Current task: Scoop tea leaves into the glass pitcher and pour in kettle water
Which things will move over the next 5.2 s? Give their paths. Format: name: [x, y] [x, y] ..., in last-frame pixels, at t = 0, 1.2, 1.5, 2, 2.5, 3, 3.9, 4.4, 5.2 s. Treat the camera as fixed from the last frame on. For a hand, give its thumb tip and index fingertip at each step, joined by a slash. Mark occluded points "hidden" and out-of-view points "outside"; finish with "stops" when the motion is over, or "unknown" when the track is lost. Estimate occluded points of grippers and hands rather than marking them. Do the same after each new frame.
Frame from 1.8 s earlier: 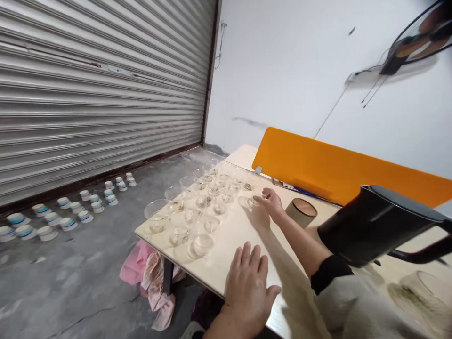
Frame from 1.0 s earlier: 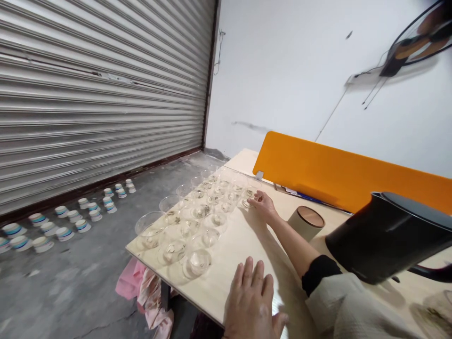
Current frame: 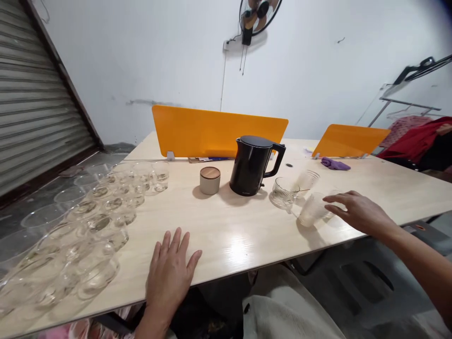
clear plastic cup: [313, 210] [319, 208] [234, 203] [210, 202] stops
gray ceramic tea canister: [210, 183] [210, 183] [210, 183] [210, 183] [210, 183] [208, 179] [217, 171] [230, 186] [219, 235]
round wooden lid: [210, 172] [210, 172] [210, 172] [210, 172] [210, 172] [208, 171] [218, 162] [236, 176] [222, 225]
left hand: [195, 251]/[187, 235] [193, 251]/[187, 235] [195, 249]/[187, 233] [196, 248]/[188, 231] [195, 248]/[188, 232] [196, 247]/[188, 231] [217, 224]/[204, 206] [211, 231]/[190, 207] [234, 238]/[212, 213]
right hand: [326, 204]/[322, 201] [329, 199]/[321, 197] [239, 204]/[235, 209] [214, 203]/[214, 210] [219, 193]/[212, 186] [201, 176]/[208, 162] [209, 170]/[216, 152] [224, 186]/[229, 157] [215, 237]/[214, 208]

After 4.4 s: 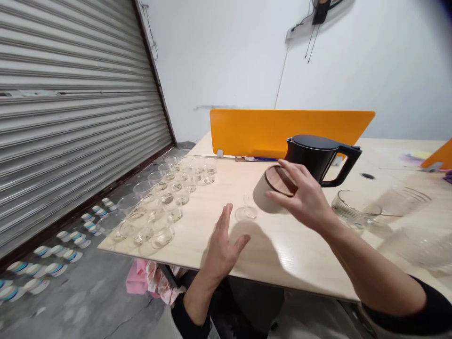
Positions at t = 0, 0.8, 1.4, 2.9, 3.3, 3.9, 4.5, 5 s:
gray ceramic tea canister: [272, 191] [255, 239] [261, 240] stops
round wooden lid: [280, 181] [259, 230] [298, 219] [305, 235] stops
long gold spoon: [376, 215] [376, 215] [376, 215] [389, 198] [346, 201] [272, 229] [278, 236] [284, 221]
left hand: [247, 232]/[230, 204] [270, 248]/[250, 215] [270, 253]/[247, 220] [270, 252]/[247, 221] [271, 254]/[247, 220] stops
right hand: [266, 190]/[275, 160] [250, 240]/[252, 210] [286, 222]/[294, 199] [422, 195]/[419, 205] [391, 210]/[384, 216] [284, 229]/[278, 234] [289, 233]/[283, 241] [304, 211]/[301, 218]

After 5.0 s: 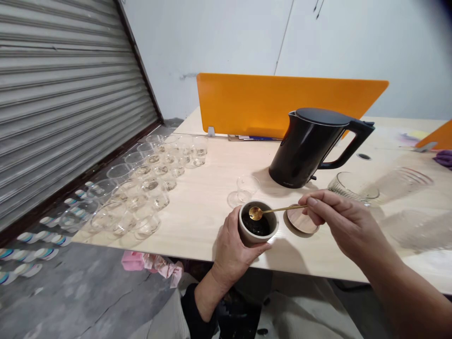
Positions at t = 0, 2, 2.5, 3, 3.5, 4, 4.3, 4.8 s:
gray ceramic tea canister: [258, 225] [256, 227] [256, 229] [257, 227] [260, 231] [262, 232] [257, 235] [255, 232]
round wooden lid: [301, 220] [301, 220] [301, 220] [301, 220] [302, 217] [286, 220] [261, 229] [257, 228]
long gold spoon: [282, 209] [339, 168] [354, 184] [367, 197] stops
left hand: [269, 242]/[241, 206] [263, 240]/[241, 207] [264, 239]/[241, 208] [264, 240]/[242, 207] [269, 248]/[246, 211] [279, 252]/[249, 213] [271, 240]/[250, 212] [261, 236]/[249, 212]
right hand: [308, 199]/[302, 206] [388, 172]/[370, 171] unknown

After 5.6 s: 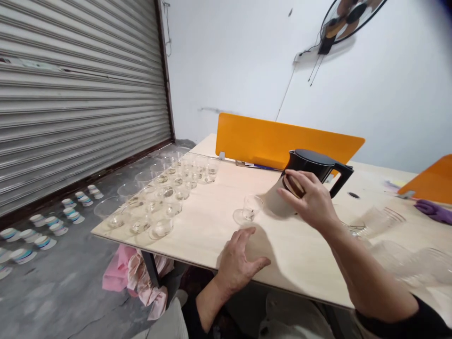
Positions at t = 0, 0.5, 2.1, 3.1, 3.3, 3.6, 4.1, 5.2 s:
gray ceramic tea canister: [282, 197] [252, 183] stops
round wooden lid: [294, 186] [254, 173] stops
black electric kettle: [309, 173] [309, 173] [299, 183] [317, 225] [315, 226] [317, 229] stops
left hand: [270, 259]/[256, 230] [270, 263]/[257, 231] [263, 256]/[259, 235] [308, 247]/[295, 220] [307, 248]/[290, 222] [306, 249]/[290, 228] stops
right hand: [279, 188]/[284, 172] [246, 175]/[249, 168] [331, 175]/[334, 181] [346, 189]/[355, 196] [328, 182]/[339, 186] [311, 178]/[325, 181] [302, 178]/[317, 184] [300, 178]/[315, 185]

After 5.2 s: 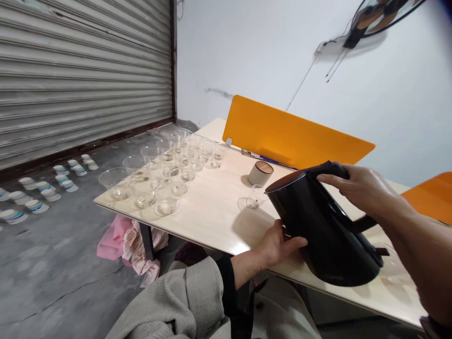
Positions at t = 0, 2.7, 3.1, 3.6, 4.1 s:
black electric kettle: [321, 226] [313, 192] [309, 182] stops
left hand: [310, 241]/[295, 224] [304, 243]/[289, 219] [305, 246]/[291, 224] [310, 252]/[298, 230] [304, 247]/[299, 229]
right hand: [317, 175]/[329, 183] [353, 175]/[352, 180] [344, 169]/[349, 171] [336, 164]/[341, 168] [348, 179]/[366, 170]

